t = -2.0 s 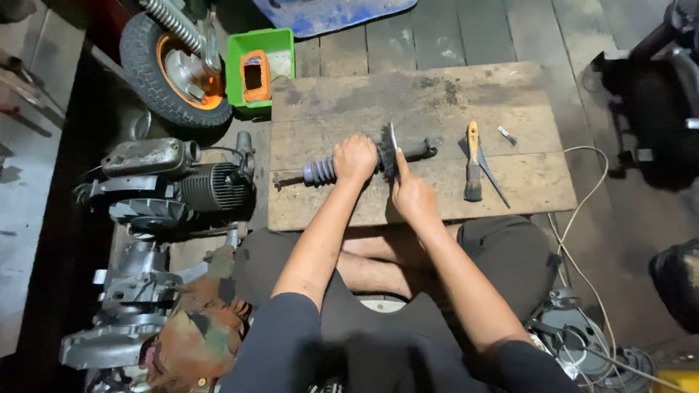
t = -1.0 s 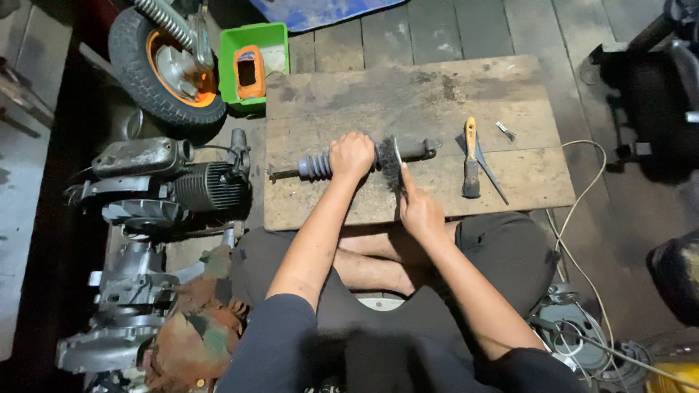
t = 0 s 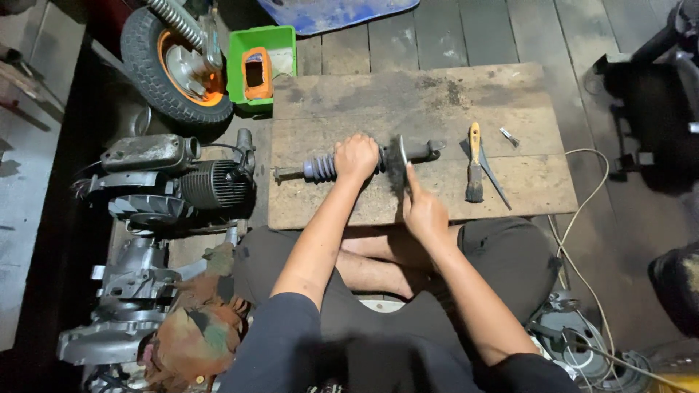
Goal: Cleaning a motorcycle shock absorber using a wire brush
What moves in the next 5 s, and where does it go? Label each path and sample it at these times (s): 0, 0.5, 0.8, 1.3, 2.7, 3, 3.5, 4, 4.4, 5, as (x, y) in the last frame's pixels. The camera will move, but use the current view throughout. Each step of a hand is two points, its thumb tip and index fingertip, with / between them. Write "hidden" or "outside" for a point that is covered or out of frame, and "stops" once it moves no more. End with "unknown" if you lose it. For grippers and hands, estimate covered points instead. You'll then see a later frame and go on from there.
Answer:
wire brush: (402, 174) (399, 180) (397, 157) (410, 158) (418, 147) (430, 151) (424, 156) (422, 161) (416, 162) (418, 167)
left hand: (371, 140)/(367, 148) (370, 139)/(366, 148) (369, 138)/(366, 147) (369, 139)/(365, 149) (369, 139)/(365, 147) (369, 140)/(365, 150) (369, 141)/(365, 150) (370, 142)/(365, 149) (371, 144)/(365, 150) (378, 154)/(370, 157)
right hand: (409, 197)/(408, 163) (407, 207)/(404, 174) (399, 181)/(401, 148) (412, 184)/(415, 150) (420, 169)/(424, 140) (425, 174)/(435, 143) (420, 180)/(425, 148) (419, 182)/(425, 151) (418, 185)/(420, 155) (424, 190)/(420, 156)

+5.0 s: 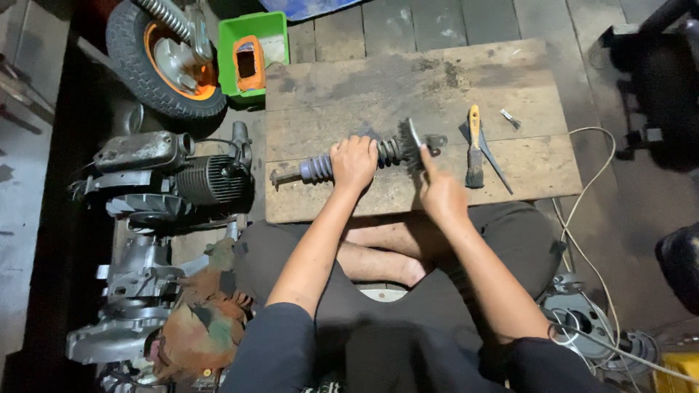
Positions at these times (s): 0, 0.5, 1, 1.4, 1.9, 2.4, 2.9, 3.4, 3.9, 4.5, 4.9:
wire brush: (417, 155) (432, 144) (417, 153) (424, 147) (416, 152) (415, 151) (416, 152) (415, 155) (427, 148) (430, 149) (415, 160)
right hand: (423, 179)/(419, 144) (434, 172)/(435, 133) (422, 181)/(414, 144) (427, 173)/(426, 136) (416, 177)/(416, 141) (410, 177)/(416, 141) (419, 174)/(420, 141) (418, 171)/(421, 141) (429, 172)/(429, 135) (431, 176)/(434, 139) (417, 183)/(416, 145)

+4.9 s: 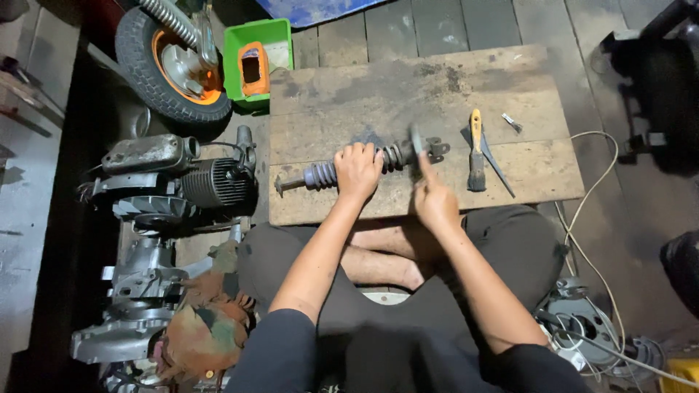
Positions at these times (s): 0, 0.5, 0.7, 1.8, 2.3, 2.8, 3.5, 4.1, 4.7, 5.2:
wire brush: (418, 164) (432, 150) (411, 162) (425, 158) (409, 169) (425, 165) (434, 162) (427, 167) (419, 169) (428, 168)
right hand: (421, 187)/(419, 150) (435, 177)/(438, 140) (413, 189)/(411, 154) (424, 181)/(428, 147) (410, 198)/(412, 164) (426, 189)/(430, 155) (433, 179)/(448, 153) (431, 179)/(439, 157) (422, 187)/(430, 162) (429, 183)/(436, 161)

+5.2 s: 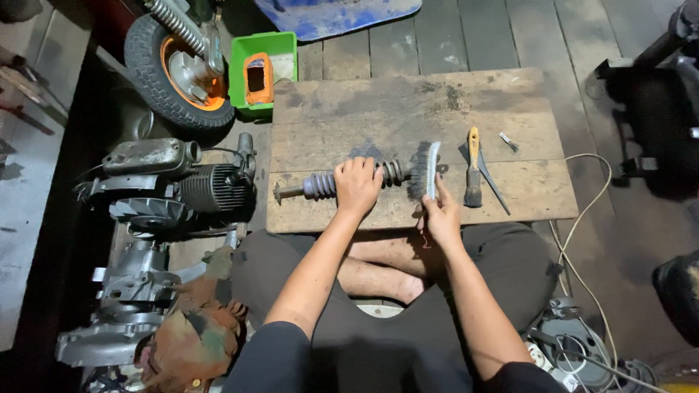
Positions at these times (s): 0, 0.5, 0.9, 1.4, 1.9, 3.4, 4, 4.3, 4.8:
wire brush: (427, 182) (430, 180) (419, 182) (423, 182) (429, 181) (399, 181) (396, 178) (392, 161) (392, 164)
left hand: (381, 169)/(372, 164) (381, 169)/(371, 165) (381, 158)/(370, 162) (377, 162)/(369, 167) (377, 158)/(367, 158) (373, 140)/(367, 150) stops
right hand: (427, 197)/(435, 176) (432, 196)/(440, 174) (422, 200)/(427, 178) (424, 199)/(433, 177) (428, 195)/(437, 175) (406, 205)/(407, 174) (404, 206)/(402, 170) (398, 182)/(399, 152) (399, 190)/(399, 158)

